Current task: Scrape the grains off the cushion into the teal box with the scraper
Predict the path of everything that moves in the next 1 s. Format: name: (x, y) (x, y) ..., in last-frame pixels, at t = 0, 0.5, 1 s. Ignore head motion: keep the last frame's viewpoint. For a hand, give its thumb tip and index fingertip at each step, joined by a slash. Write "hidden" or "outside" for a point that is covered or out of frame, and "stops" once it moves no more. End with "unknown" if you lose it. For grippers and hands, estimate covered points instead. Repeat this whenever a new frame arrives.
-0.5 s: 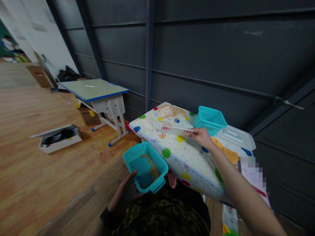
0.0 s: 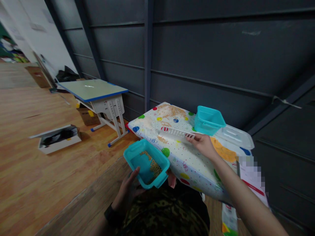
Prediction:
white slotted scraper: (177, 134) (178, 136) (172, 140)
right hand: (185, 137)/(188, 141) (184, 138)/(187, 132) (179, 142)/(182, 135)

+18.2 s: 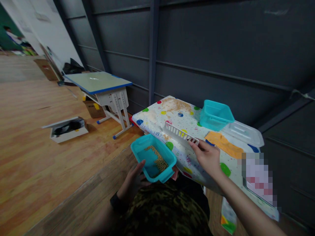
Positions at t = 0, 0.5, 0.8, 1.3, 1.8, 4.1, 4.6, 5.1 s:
white slotted scraper: (181, 135) (178, 140) (176, 141) (182, 145) (186, 143) (176, 111) (172, 113) (176, 110)
right hand: (191, 141)/(188, 143) (188, 149)/(184, 149) (185, 149)/(182, 151) (191, 150)/(190, 154) (195, 150)/(194, 153) (184, 116)/(181, 115) (183, 118)/(178, 116) (183, 114)/(179, 113)

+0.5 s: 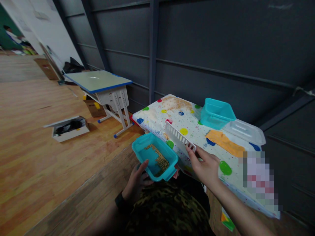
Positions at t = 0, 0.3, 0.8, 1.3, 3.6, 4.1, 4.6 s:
white slotted scraper: (179, 138) (177, 140) (183, 143) (187, 142) (176, 109) (173, 111) (176, 108)
right hand: (189, 148)/(185, 148) (186, 148)/(183, 150) (192, 149)/(191, 152) (196, 149)/(194, 151) (185, 114)/(181, 113) (183, 116)/(178, 114) (184, 113)/(180, 112)

